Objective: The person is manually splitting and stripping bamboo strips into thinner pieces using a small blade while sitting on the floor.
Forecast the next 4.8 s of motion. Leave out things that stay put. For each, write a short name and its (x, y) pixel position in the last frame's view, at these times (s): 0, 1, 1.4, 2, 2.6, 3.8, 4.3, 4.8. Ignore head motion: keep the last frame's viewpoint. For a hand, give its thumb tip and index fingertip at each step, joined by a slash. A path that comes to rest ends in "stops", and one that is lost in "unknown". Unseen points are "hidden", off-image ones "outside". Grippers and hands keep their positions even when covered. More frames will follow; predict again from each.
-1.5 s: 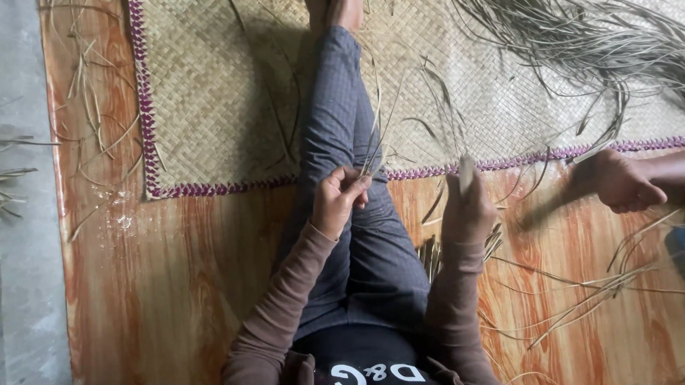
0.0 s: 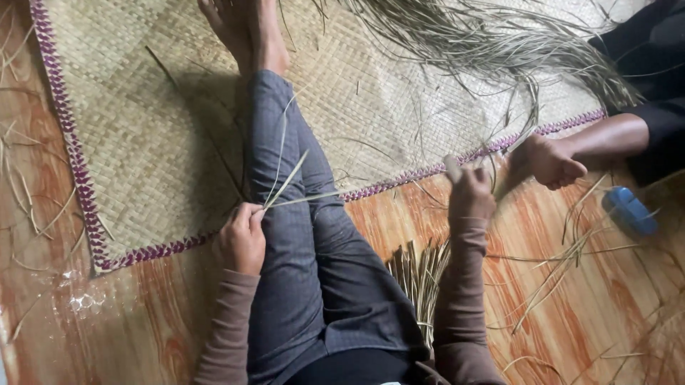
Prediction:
flat dark stripping blade: (454, 173) (345, 202) (385, 179) (408, 189) (364, 232) (387, 242) (391, 246) (367, 226)
long pale split bamboo strip: (280, 201) (334, 230) (312, 249) (324, 241) (329, 231) (345, 233) stops
left hand: (261, 214)/(261, 214) (332, 235)/(332, 243) (278, 280)/(282, 294) (313, 247)/(305, 263) (324, 233)/(318, 248) (337, 242)/(339, 239) (339, 234)/(335, 233) (342, 238)/(341, 237)
right hand: (450, 172)/(458, 172) (330, 193)/(344, 210) (376, 162)/(380, 177) (410, 173)/(389, 167) (339, 226)/(334, 217) (373, 241)/(361, 224) (381, 242)/(375, 227) (345, 221)/(367, 224)

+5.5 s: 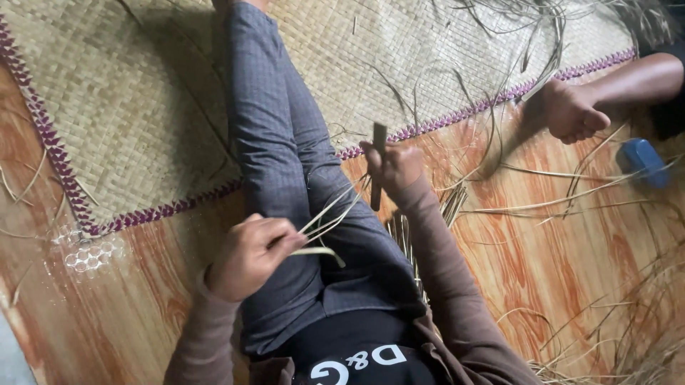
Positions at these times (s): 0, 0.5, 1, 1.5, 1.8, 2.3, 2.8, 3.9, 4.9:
flat dark stripping blade: (378, 167) (399, 159) (333, 194) (371, 156) (377, 156) (310, 179) (330, 181) (509, 129) (453, 155)
long pale split bamboo strip: (323, 222) (257, 190) (250, 233) (297, 228) (250, 211) (232, 224) (260, 213) (277, 236) (285, 232)
left hand: (306, 236)/(292, 251) (123, 230)/(119, 212) (318, 212)/(308, 226) (259, 264)/(267, 277) (162, 257)/(172, 267) (300, 216)/(301, 203) (313, 209)/(309, 222) (309, 236)/(306, 238) (325, 231)/(326, 234)
right hand: (366, 146)/(374, 167) (388, 140)/(385, 137) (305, 182)/(330, 195) (353, 137)/(369, 162) (363, 137)/(369, 150) (293, 179)/(315, 190) (310, 166)/(329, 181) (552, 122)/(563, 108) (444, 139)/(445, 139)

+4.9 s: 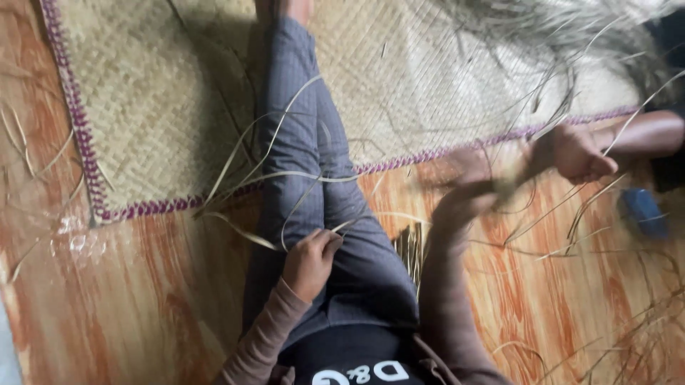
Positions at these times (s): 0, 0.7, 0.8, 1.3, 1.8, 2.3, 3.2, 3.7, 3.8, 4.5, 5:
flat dark stripping blade: (471, 185) (439, 153) (444, 164) (349, 209) (455, 181) (440, 205) (447, 178) (351, 201) (359, 200) (363, 212) (369, 213)
long pale split bamboo strip: (300, 237) (317, 229) (315, 227) (322, 219) (302, 213) (273, 180) (292, 158) (325, 184) (327, 184) (339, 193) (341, 193)
left hand: (339, 241)/(340, 244) (350, 232)/(345, 244) (343, 228)/(343, 241) (347, 213)/(344, 226) (308, 214)/(304, 224) (339, 211)/(330, 212) (294, 184)/(288, 162) (335, 194)/(330, 192) (329, 195)/(327, 194) (341, 203)/(345, 212) (343, 204)/(345, 218)
right hand: (465, 169)/(465, 169) (432, 132)/(437, 140) (439, 148)/(439, 155) (354, 206)/(352, 218) (452, 176)/(451, 176) (413, 205)/(412, 203) (442, 166)/(434, 166) (335, 205)/(338, 199) (335, 206)/(338, 203) (343, 195)/(348, 209) (350, 199)/(348, 197)

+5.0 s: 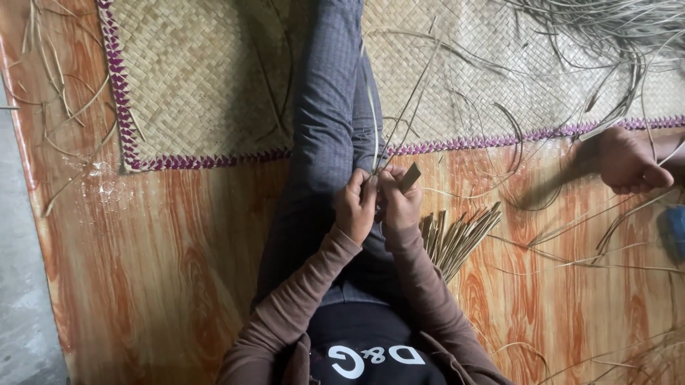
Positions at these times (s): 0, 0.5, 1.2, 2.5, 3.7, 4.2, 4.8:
flat dark stripping blade: (401, 190) (440, 181) (401, 183) (389, 176) (474, 161) (384, 186) (477, 172)
long pale split bamboo strip: (375, 166) (376, 179) (379, 179) (376, 161) (365, 202) (374, 202) (337, 197)
left hand: (376, 177)/(375, 192) (372, 190)/(373, 204) (377, 185)/(374, 192) (378, 188)/(378, 189) (355, 208)/(346, 220) (371, 207)/(359, 222) (325, 198)/(323, 211)
right hand: (383, 173)/(381, 170) (432, 159)/(430, 157) (399, 161)/(396, 176) (378, 164)/(387, 175) (466, 149)/(466, 154) (377, 166)/(386, 182) (489, 150)/(488, 158)

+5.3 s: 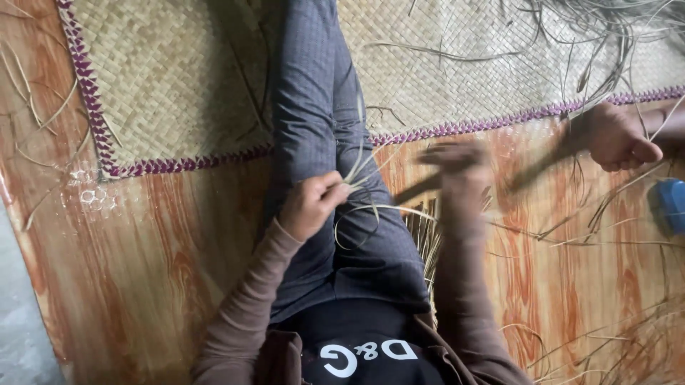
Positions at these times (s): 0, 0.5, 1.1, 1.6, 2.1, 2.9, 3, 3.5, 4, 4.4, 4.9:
flat dark stripping blade: (437, 180) (381, 171) (399, 169) (384, 200) (448, 143) (357, 184) (360, 187) (335, 194) (342, 195) (360, 191) (341, 212)
long pale split bamboo strip: (353, 184) (351, 206) (295, 174) (309, 176) (298, 196) (308, 166) (310, 155) (308, 146) (258, 145) (281, 92) (263, 87)
left hand: (349, 190)/(340, 200) (343, 215)/(328, 232) (357, 187)/(358, 172) (363, 182)/(358, 192) (340, 207)/(336, 217) (335, 155)/(334, 155) (324, 143)/(327, 147) (302, 115)/(311, 124) outside (293, 115)/(285, 89) (280, 116)/(286, 93)
right hand: (450, 153)/(426, 158) (370, 151)/(379, 160) (387, 138)/(391, 174) (371, 175)/(368, 194) (438, 118)/(433, 126) (338, 178)/(336, 180) (340, 178)/(338, 180) (319, 203)/(315, 199) (327, 191)/(327, 200) (344, 180)/(338, 183) (325, 204)/(317, 205)

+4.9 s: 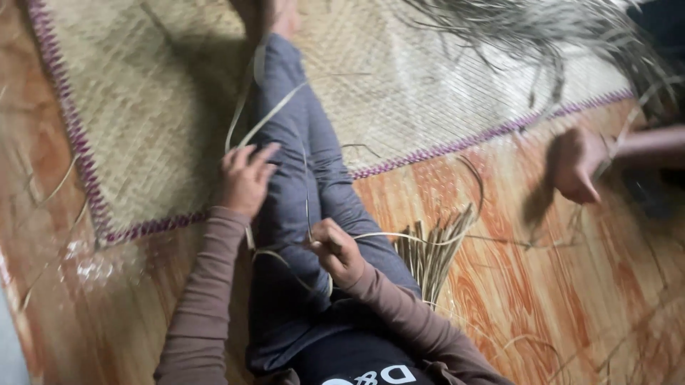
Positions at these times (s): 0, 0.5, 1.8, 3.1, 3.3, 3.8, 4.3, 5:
flat dark stripping blade: (330, 248) (350, 233) (293, 280) (409, 217) (485, 201) (473, 220) (460, 198) (358, 218)
long pale split bamboo strip: (252, 144) (208, 148) (253, 150) (252, 211) (250, 210) (211, 196) (247, 191) (301, 209)
left hand: (270, 168)/(274, 147) (263, 167)/(263, 162) (243, 108)/(252, 101) (289, 220)/(286, 228) (288, 223)/(289, 224) (220, 214)/(221, 214) (255, 207)/(259, 211) (336, 206)/(338, 217)
right hand: (314, 241)/(306, 243) (339, 216)/(332, 206) (293, 281)/(282, 278) (410, 198)/(402, 201) (511, 184)/(499, 173) (457, 213)/(480, 201) (471, 164)/(473, 161) (344, 200)/(336, 199)

